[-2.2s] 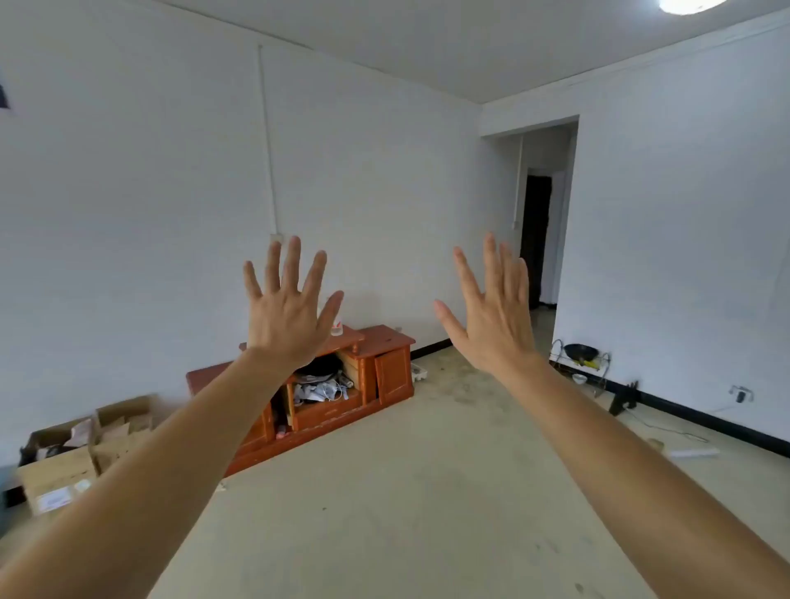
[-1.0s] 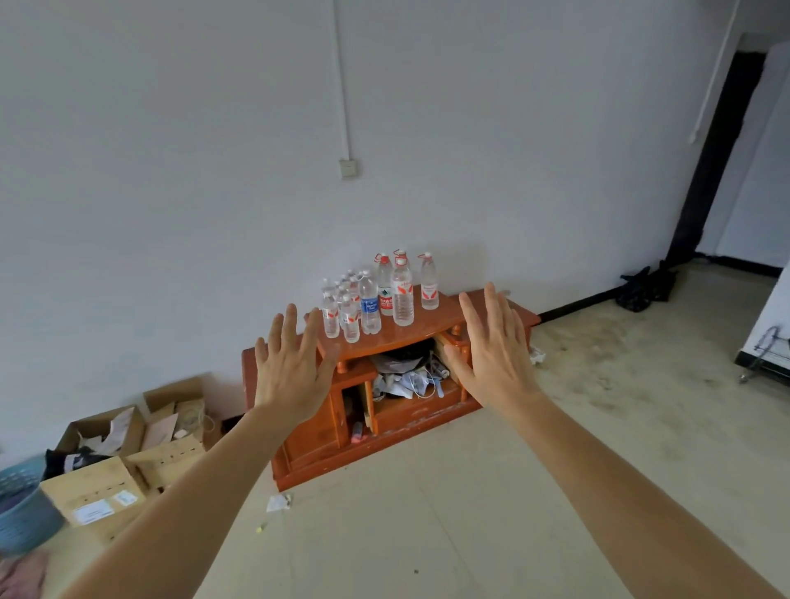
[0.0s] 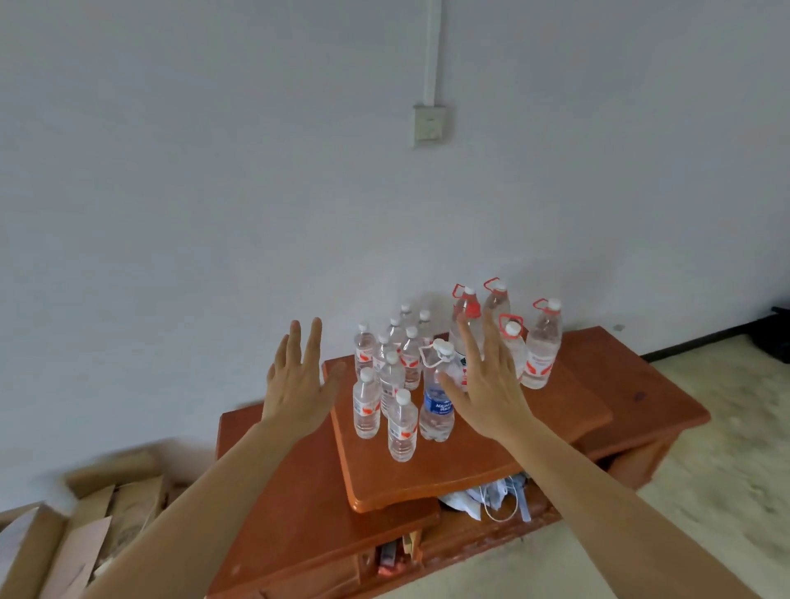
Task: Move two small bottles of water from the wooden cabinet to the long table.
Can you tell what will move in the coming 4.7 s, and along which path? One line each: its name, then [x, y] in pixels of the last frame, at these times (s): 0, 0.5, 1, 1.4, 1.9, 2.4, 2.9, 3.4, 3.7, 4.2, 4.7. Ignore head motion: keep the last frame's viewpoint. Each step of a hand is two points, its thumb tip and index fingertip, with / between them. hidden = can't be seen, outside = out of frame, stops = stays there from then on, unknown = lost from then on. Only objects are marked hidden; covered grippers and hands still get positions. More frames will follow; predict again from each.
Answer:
small water bottle with red and white label: [367, 403] [367, 403] [363, 408] [308, 415] outside hidden hidden hidden hidden hidden hidden
small water bottle with red and white label: [402, 426] [402, 426] [402, 427] [379, 401] [62, 411] hidden hidden hidden hidden hidden hidden
left hand: [340, 361]/[314, 317] [366, 404]/[339, 377] [375, 418]/[351, 394] [324, 414]/[291, 402] outside unknown
right hand: [437, 367]/[465, 312] [402, 411]/[423, 383] [391, 435]/[412, 408] [373, 408]/[384, 380] [97, 441]/[88, 358] unknown

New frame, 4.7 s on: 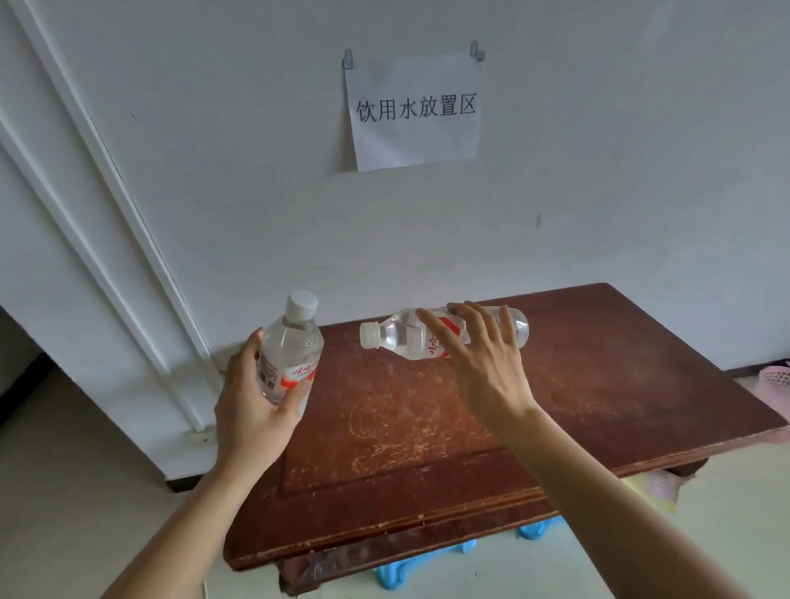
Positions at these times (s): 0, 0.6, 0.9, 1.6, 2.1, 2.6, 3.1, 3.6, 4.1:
small water bottle with red and white label: [289, 356] [289, 314] [306, 310] [320, 305] [323, 306] [323, 306] hidden hidden hidden
small water bottle with red and white label: [444, 332] [373, 298] [370, 308] [353, 302] [355, 308] [355, 308] hidden hidden hidden
left hand: [312, 381]/[266, 332] [304, 325]/[284, 306] [315, 322]/[299, 304] [325, 317]/[313, 298] [266, 251]/[254, 238] [19, 410]/outside unknown
right hand: [463, 372]/[428, 306] [370, 310]/[382, 277] [362, 317]/[379, 291] [347, 310]/[362, 290] [335, 241]/[344, 215] [142, 322]/[128, 287] unknown

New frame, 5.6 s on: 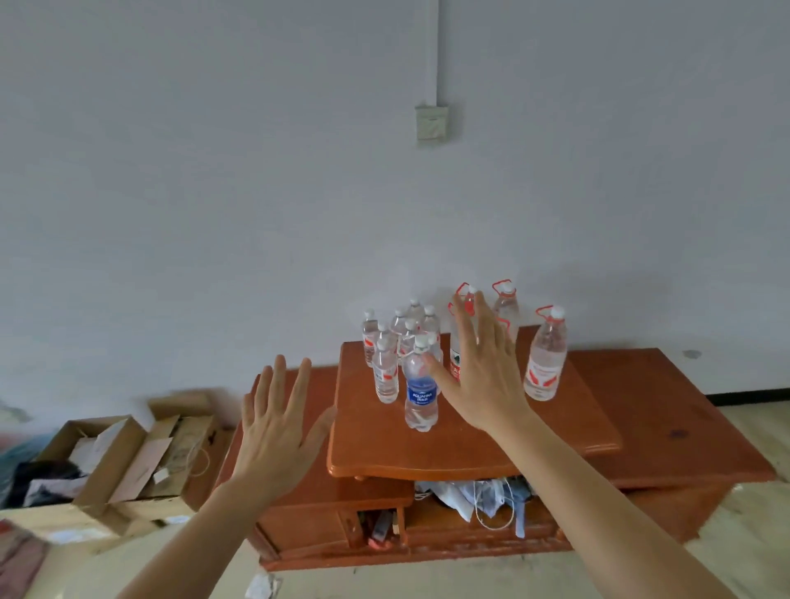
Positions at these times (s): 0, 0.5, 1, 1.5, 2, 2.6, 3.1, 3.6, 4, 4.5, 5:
small water bottle with red and white label: [370, 338] [370, 338] [370, 338] [366, 341] [287, 348] [136, 304] outside hidden hidden hidden hidden
small water bottle with red and white label: [386, 369] [386, 369] [386, 369] [385, 370] [345, 355] [225, 249] outside hidden hidden hidden hidden
left hand: [329, 407]/[302, 359] [318, 306]/[306, 281] [359, 339]/[346, 318] [368, 351]/[358, 329] [294, 352]/[275, 338] [147, 324]/[105, 289] outside unknown
right hand: [424, 352]/[461, 293] [356, 302]/[378, 270] [365, 357]/[398, 336] [372, 373]/[398, 356] [333, 353]/[356, 332] [228, 269]/[233, 224] outside unknown

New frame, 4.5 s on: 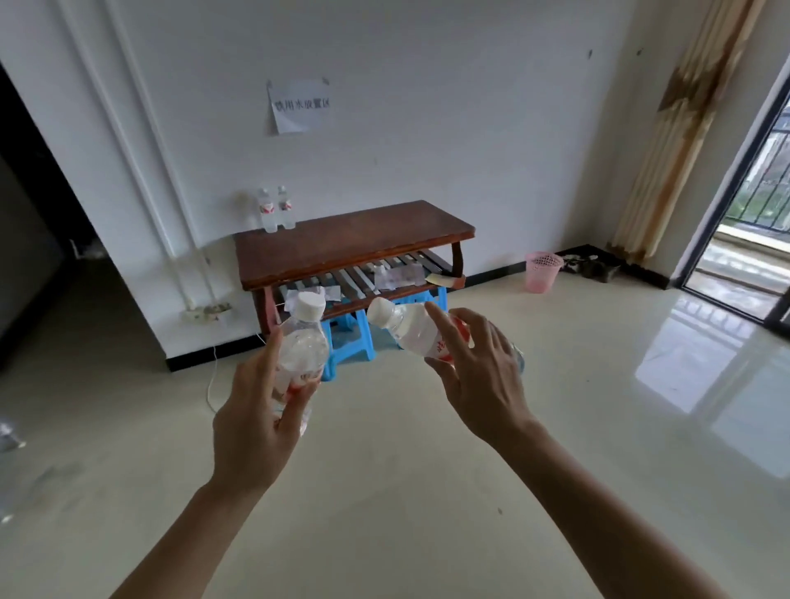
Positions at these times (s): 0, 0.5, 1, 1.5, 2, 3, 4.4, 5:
small water bottle with red and white label: [298, 362] [272, 239] [287, 189] [264, 192] [266, 203] [267, 203] hidden hidden
small water bottle with red and white label: [438, 335] [357, 230] [344, 183] [305, 184] [298, 198] [285, 198] hidden hidden
left hand: [316, 382]/[281, 329] [286, 244]/[255, 215] [296, 190]/[271, 171] [271, 192]/[252, 183] [270, 207]/[261, 199] [268, 199]/[257, 199] [138, 236]/[102, 234] [130, 410]/[102, 434]
right hand: [428, 366]/[434, 301] [358, 253]/[360, 209] [343, 196]/[348, 170] [303, 190]/[309, 175] [294, 201]/[301, 191] [282, 198]/[290, 187] [120, 224]/[78, 206] [30, 406]/outside

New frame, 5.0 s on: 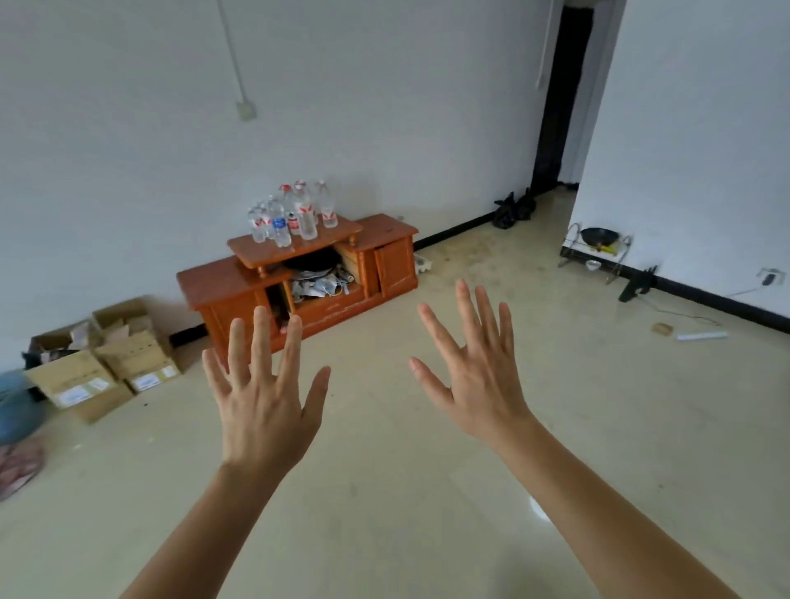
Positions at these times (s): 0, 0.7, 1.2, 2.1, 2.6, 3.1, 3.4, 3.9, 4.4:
small water bottle with red and white label: [258, 226] [258, 226] [258, 226] [258, 226] [258, 226] [258, 226] [254, 226] [245, 225] [215, 185]
small water bottle with red and white label: hidden hidden hidden hidden [271, 209] [271, 209] [272, 209] [270, 204] [244, 164]
left hand: [322, 371]/[287, 322] [300, 226]/[278, 206] [258, 182]/[243, 171] [249, 177]/[237, 171] [234, 187]/[224, 180] [247, 206]/[235, 203] [259, 214]/[244, 214] [247, 212]/[237, 213] [217, 174]/[204, 171]
right hand: [414, 357]/[426, 302] [343, 217]/[347, 187] [292, 179]/[295, 159] [272, 172]/[274, 157] [257, 177]/[261, 167] [263, 202]/[268, 202] [270, 213]/[268, 207] [268, 206]/[271, 204] [241, 160]/[242, 158]

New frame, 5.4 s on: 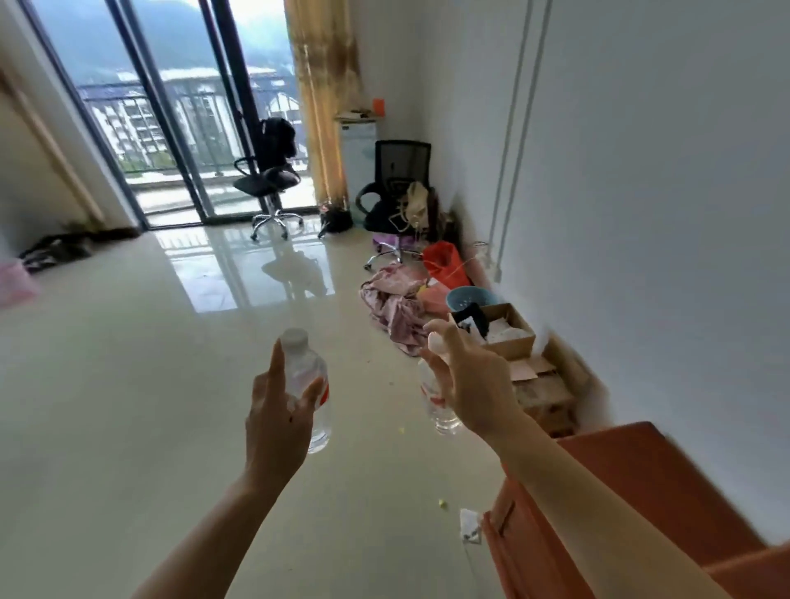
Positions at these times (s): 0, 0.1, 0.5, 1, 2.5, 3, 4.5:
small water bottle with red and white label: [305, 390] [229, 394] outside outside outside outside outside
small water bottle with red and white label: [439, 385] [357, 375] [105, 367] outside outside outside outside
left hand: [316, 382]/[275, 339] [235, 380]/[184, 342] outside outside outside outside outside
right hand: [424, 353]/[430, 328] [343, 341]/[350, 322] [83, 344]/[87, 326] outside outside outside outside

